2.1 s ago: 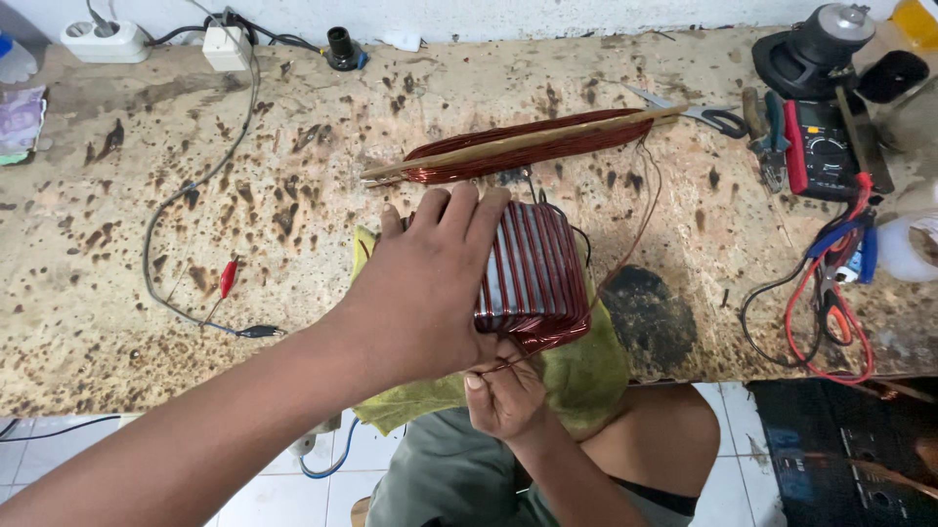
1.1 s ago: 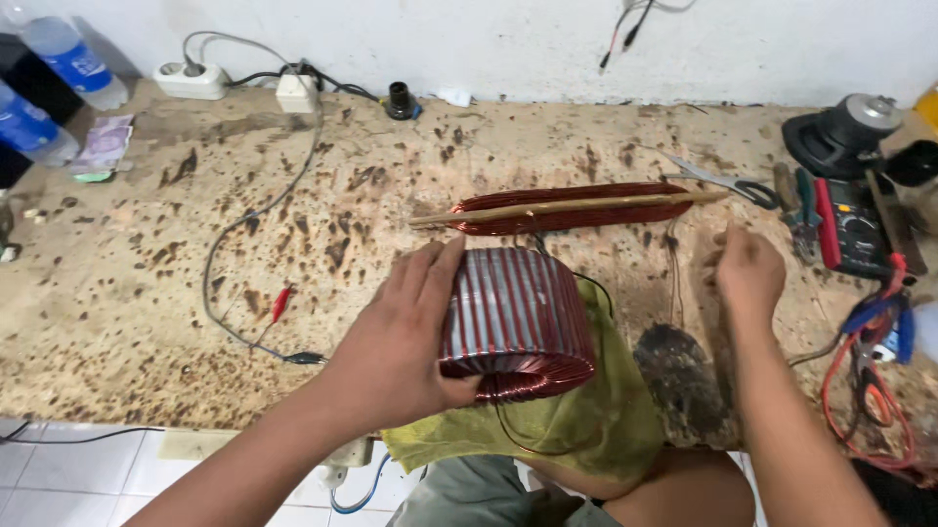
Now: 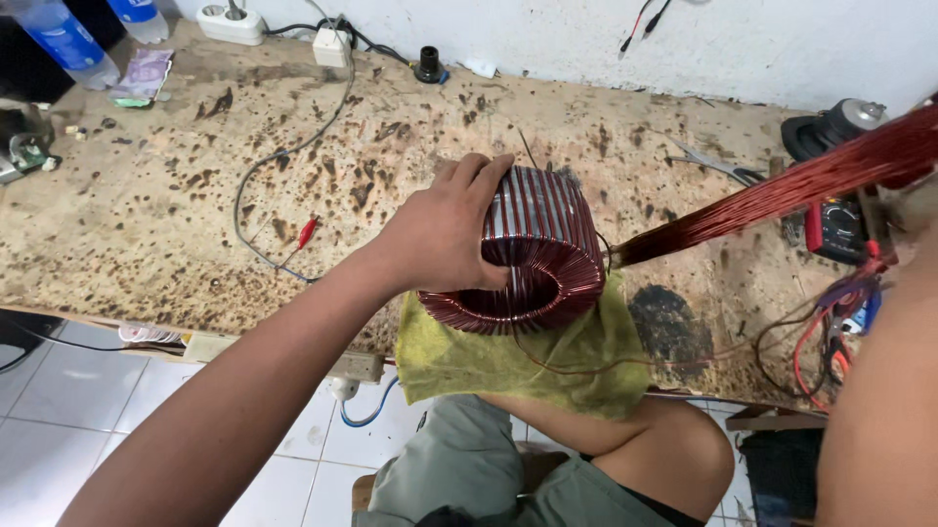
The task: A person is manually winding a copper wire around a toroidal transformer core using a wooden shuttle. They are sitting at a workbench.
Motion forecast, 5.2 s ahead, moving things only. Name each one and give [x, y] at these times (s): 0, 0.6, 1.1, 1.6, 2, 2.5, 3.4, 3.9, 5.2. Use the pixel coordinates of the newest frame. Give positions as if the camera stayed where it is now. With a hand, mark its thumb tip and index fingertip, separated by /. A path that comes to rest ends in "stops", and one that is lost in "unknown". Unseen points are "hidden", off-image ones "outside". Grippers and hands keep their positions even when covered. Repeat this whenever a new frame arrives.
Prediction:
wooden shuttle wound with copper wire: [799, 187] [823, 265] [657, 356] [571, 403] [534, 388] [549, 97] stops
loose length of copper wire: [601, 367] [624, 342] [561, 364] [517, 380] [477, 378] [527, 353] [564, 171] [539, 124] [527, 86]
left hand: [501, 279]/[503, 158] [502, 290]/[496, 161] [511, 254]/[504, 139] [517, 264]/[506, 144] [521, 284]/[512, 157] [521, 296]/[507, 165] [511, 307]/[493, 158] [509, 312]/[497, 174] [508, 171]/[484, 197]
right hand: outside/[933, 88] [920, 286]/[893, 261] unknown

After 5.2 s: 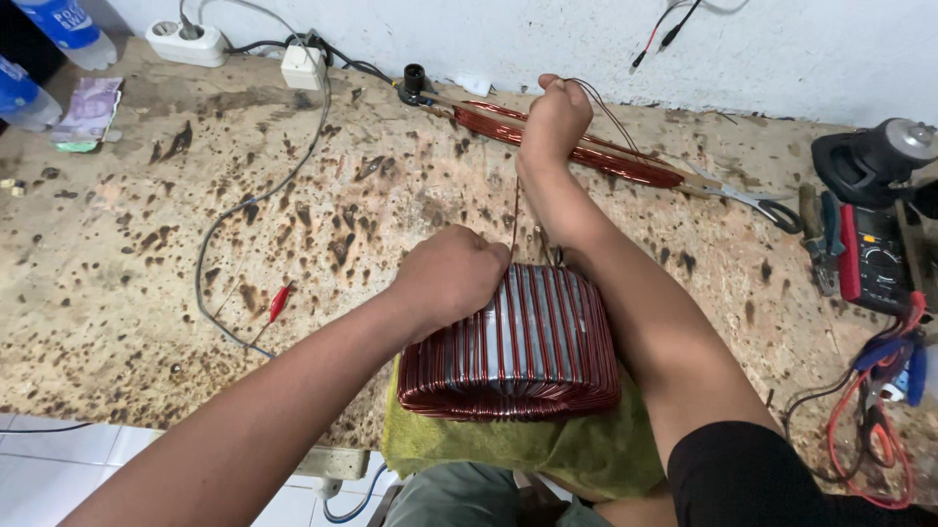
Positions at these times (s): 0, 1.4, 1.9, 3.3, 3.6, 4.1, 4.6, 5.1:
toroidal transformer core with copper windings: [509, 344] [500, 390] [498, 385] [513, 411] [504, 358] [501, 345] [510, 346] [514, 348]
loose length of copper wire: [528, 146] [616, 319] [627, 314] [558, 248] [535, 216] [538, 218] [546, 249] [602, 467]
left hand: [505, 250]/[477, 290] [476, 403]/[507, 363] [476, 395]/[516, 377] [470, 329]/[496, 291] [465, 272]/[491, 251] [464, 263]/[489, 244] [535, 420]/[491, 257] [525, 406]/[501, 265]
right hand: [553, 95]/[537, 84] [572, 363]/[554, 357] [589, 369]/[571, 361] [538, 283]/[526, 272] [525, 239]/[514, 239] [525, 250]/[511, 258] [530, 290]/[516, 293] [531, 494]/[517, 485]

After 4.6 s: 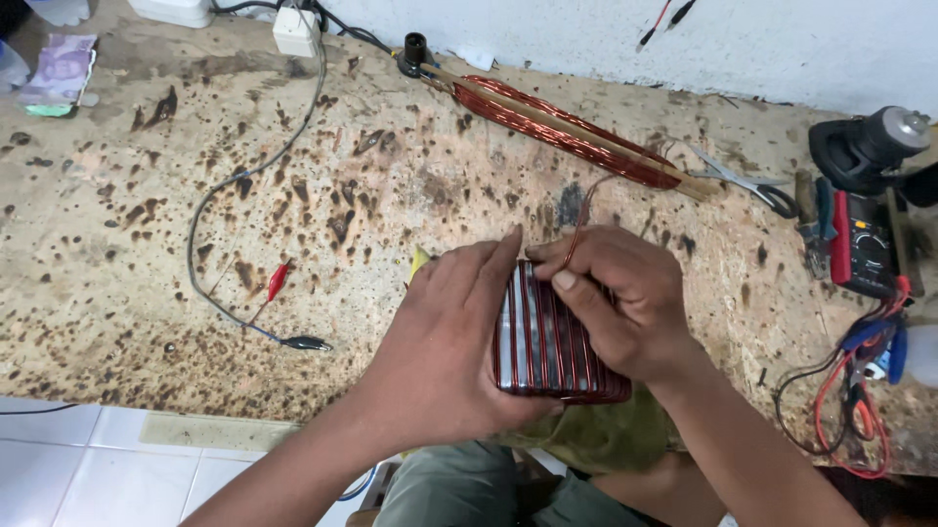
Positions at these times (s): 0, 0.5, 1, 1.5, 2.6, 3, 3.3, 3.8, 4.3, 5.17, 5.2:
toroidal transformer core with copper windings: [535, 329] [538, 332] [551, 337] [560, 340] [556, 341] [552, 347] [556, 343] [547, 345] [552, 338] [539, 336] [543, 338]
loose length of copper wire: [579, 231] [634, 472] [579, 503] [572, 513] [538, 443] [555, 486] [553, 485] [522, 454] [535, 481] [537, 422] [537, 420]
left hand: [559, 404]/[517, 239] [547, 389]/[526, 246] [565, 408]/[539, 244] [562, 409]/[538, 235] [546, 407]/[549, 246] [538, 399]/[543, 244] [540, 398]/[544, 247] [537, 396]/[542, 251] [534, 396]/[542, 246] [534, 403]/[557, 249] [530, 404]/[557, 250]
right hand: [558, 273]/[540, 276] [567, 478]/[547, 469] outside outside [431, 476]/[469, 433] [534, 516]/[537, 468] [512, 498]/[507, 471] [525, 424]/[528, 417] [530, 401]/[506, 395] [520, 390]/[511, 418] [520, 393]/[511, 419]

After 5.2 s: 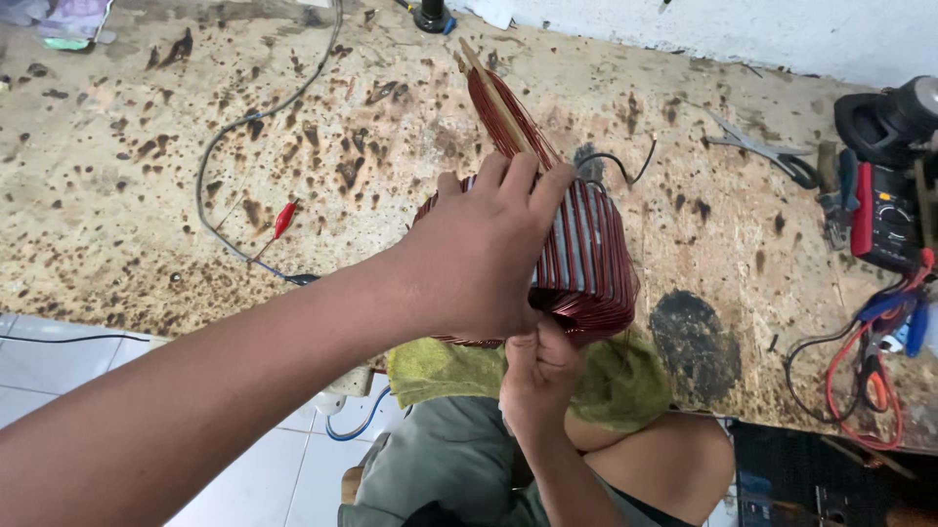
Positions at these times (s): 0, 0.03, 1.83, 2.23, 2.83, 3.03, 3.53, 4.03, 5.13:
toroidal transformer core with copper windings: [545, 261] [548, 262] [527, 268] [554, 265] [525, 254] [513, 254] [499, 247] [545, 289] [567, 295]
wooden shuttle wound with copper wire: [525, 146] [525, 146] hidden [610, 444] [527, 234] [503, 206] [589, 131] stops
loose length of copper wire: [539, 348] [539, 347] hidden hidden [551, 390] [536, 378] [571, 276] [599, 193] [619, 167]
left hand: [538, 332]/[567, 169] [533, 333]/[567, 169] [514, 318]/[508, 160] [525, 320]/[539, 166] [462, 319]/[503, 164] [452, 321]/[481, 161] [460, 313]/[473, 158] [544, 318]/[523, 222] [531, 355]/[544, 239]

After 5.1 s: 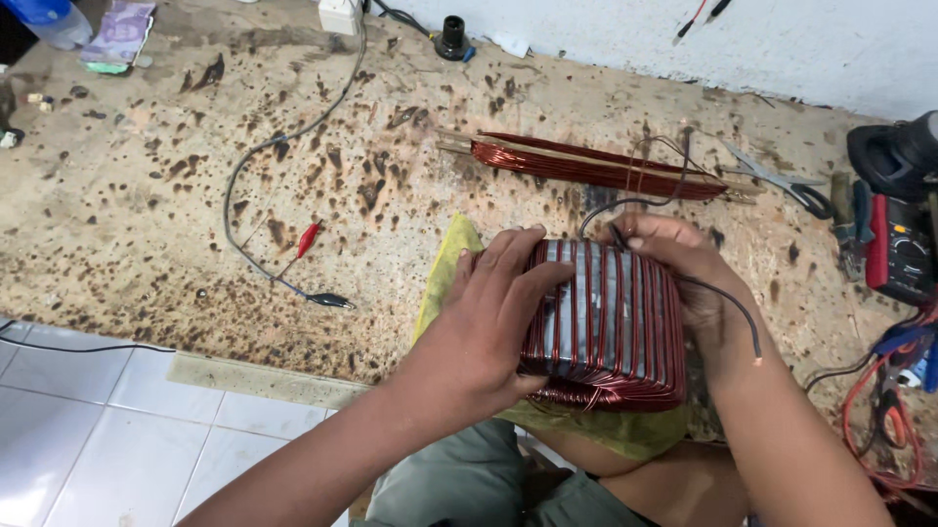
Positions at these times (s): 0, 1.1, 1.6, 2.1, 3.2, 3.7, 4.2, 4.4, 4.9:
toroidal transformer core with copper windings: [583, 325] [584, 323] [601, 309] [599, 298] [585, 317] [606, 312] [589, 314] [579, 351] [606, 313]
loose length of copper wire: [633, 198] [628, 76] [596, 65] [602, 68] [618, 136] [703, 145] [661, 98] stops
left hand: [546, 382]/[562, 271] [531, 384]/[556, 265] [604, 231]/[589, 231] [596, 230]/[556, 266] [587, 242]/[559, 274] [618, 298]/[586, 307] [579, 239]/[561, 255] [582, 244]/[559, 257] [595, 250]/[573, 254]
right hand: [628, 240]/[608, 235] [619, 92]/[601, 96] [593, 72]/[575, 55] [591, 94]/[584, 87] [587, 206]/[569, 215] [630, 257]/[605, 263] [746, 323]/[685, 275] [669, 359]/[663, 336] [658, 234]/[630, 220]

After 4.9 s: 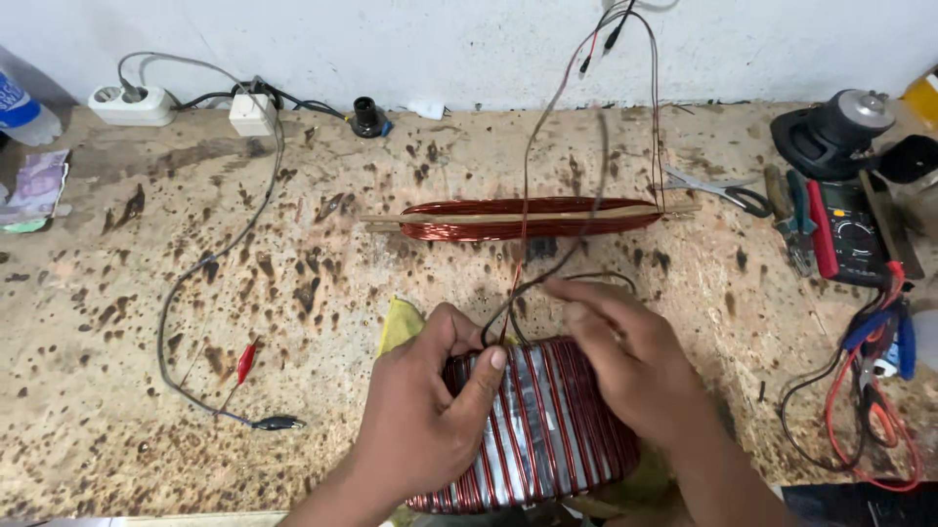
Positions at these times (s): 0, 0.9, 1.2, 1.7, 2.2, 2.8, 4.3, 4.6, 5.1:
toroidal transformer core with copper windings: [525, 425] [501, 433] [503, 435] [532, 450] [500, 393] [505, 427] [527, 380] [526, 377] [531, 389]
loose length of copper wire: [526, 205] [586, 285] [595, 298] [547, 264] [557, 281] [568, 390] [521, 489] [560, 471] [577, 491]
left hand: [502, 358]/[484, 362] [506, 469]/[528, 448] [508, 473]/[531, 451] [513, 401]/[501, 387] [490, 313]/[477, 318] [520, 452]/[507, 338] [508, 456]/[519, 327] [526, 469]/[517, 315] [526, 483]/[544, 322]
right hand: [569, 318]/[547, 298] [571, 425]/[545, 429] [579, 430]/[556, 437] [536, 357]/[522, 346] [537, 332]/[528, 325] [542, 416]/[526, 410] [500, 508]/[476, 482] [502, 526]/outside outside

